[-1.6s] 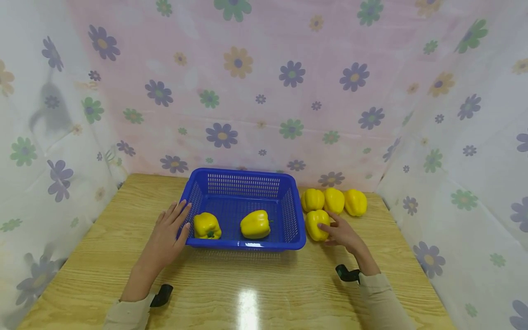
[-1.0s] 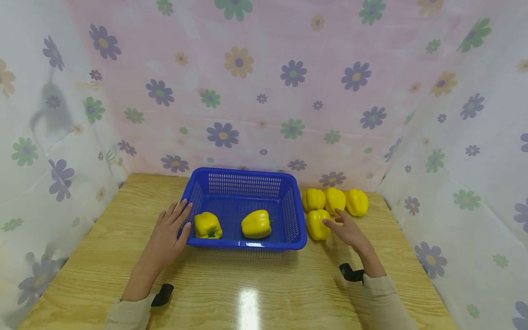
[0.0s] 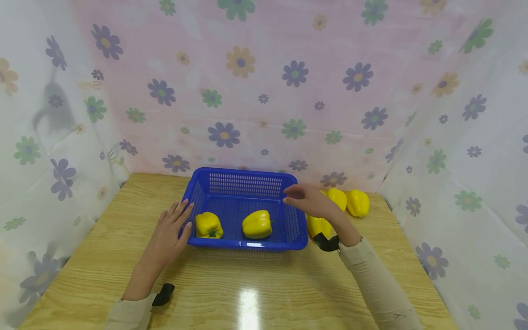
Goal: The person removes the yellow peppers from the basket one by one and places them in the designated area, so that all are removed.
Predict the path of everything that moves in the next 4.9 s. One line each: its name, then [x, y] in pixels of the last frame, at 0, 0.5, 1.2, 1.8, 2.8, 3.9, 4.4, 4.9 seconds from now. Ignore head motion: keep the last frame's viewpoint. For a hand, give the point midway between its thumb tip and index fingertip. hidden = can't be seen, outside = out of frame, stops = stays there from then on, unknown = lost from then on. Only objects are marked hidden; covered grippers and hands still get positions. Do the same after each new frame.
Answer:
yellow bell pepper: [257, 225] [257, 225] [250, 226] [241, 219] [237, 216] [240, 207] [247, 203] [252, 204]
right hand: [288, 198] [274, 215] [254, 219] [248, 212] [243, 211] [247, 201] [253, 196] [259, 198]

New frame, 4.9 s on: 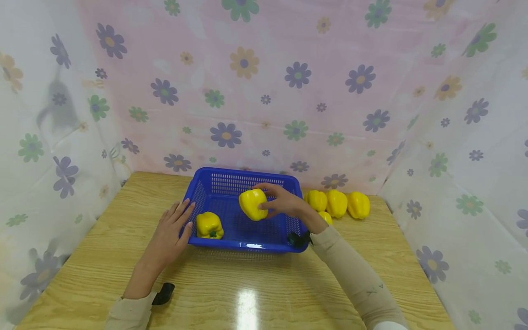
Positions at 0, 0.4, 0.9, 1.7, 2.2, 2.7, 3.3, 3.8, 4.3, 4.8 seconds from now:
yellow bell pepper: [253, 204] [256, 205] [263, 205] [283, 205] [302, 211] [314, 219] [339, 223] [349, 229] [346, 231] [344, 230]
right hand: [260, 198] [264, 199] [270, 198] [292, 197] [311, 202] [325, 212] [352, 217] [362, 224] [357, 225] [355, 224]

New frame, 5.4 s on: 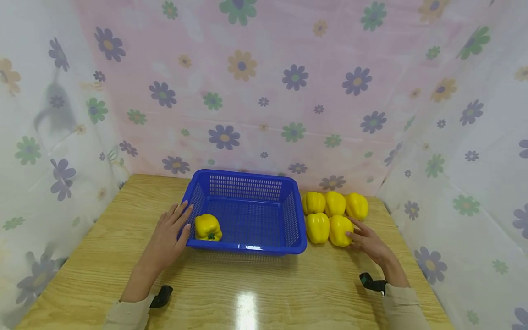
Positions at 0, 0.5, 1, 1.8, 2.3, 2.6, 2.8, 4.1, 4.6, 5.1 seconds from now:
right hand: [353, 227] [358, 225] [338, 221] [261, 196] [230, 209] [224, 211] [220, 214] [215, 219] [222, 224] [224, 226]

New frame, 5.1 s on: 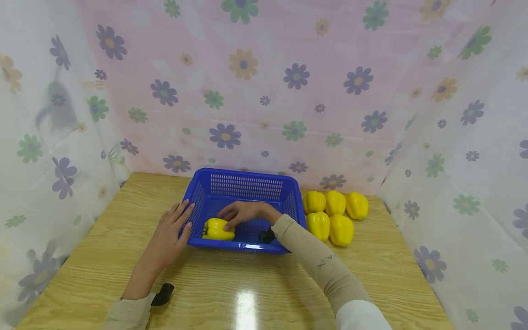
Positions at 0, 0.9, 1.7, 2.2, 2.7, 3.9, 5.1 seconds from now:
yellow bell pepper: [219, 230] [223, 229] [226, 223] [232, 215] [237, 206] [245, 202] [257, 204]
right hand: [224, 225] [225, 226] [228, 218] [235, 211] [243, 200] [251, 195] [264, 196]

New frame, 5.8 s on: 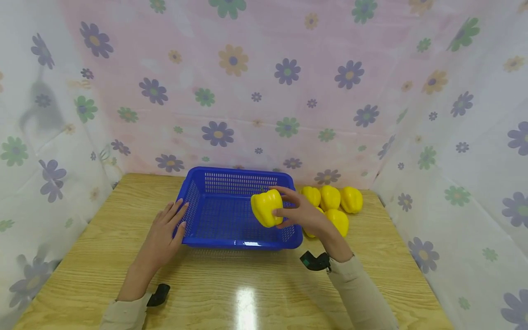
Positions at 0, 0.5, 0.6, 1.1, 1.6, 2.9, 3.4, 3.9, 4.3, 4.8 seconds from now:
yellow bell pepper: [266, 208] [284, 208] [287, 208] [302, 212] [316, 215] [362, 218] [365, 222] [361, 224] stops
right hand: [275, 200] [294, 200] [297, 200] [313, 205] [328, 209] [375, 213] [379, 217] [373, 219] stops

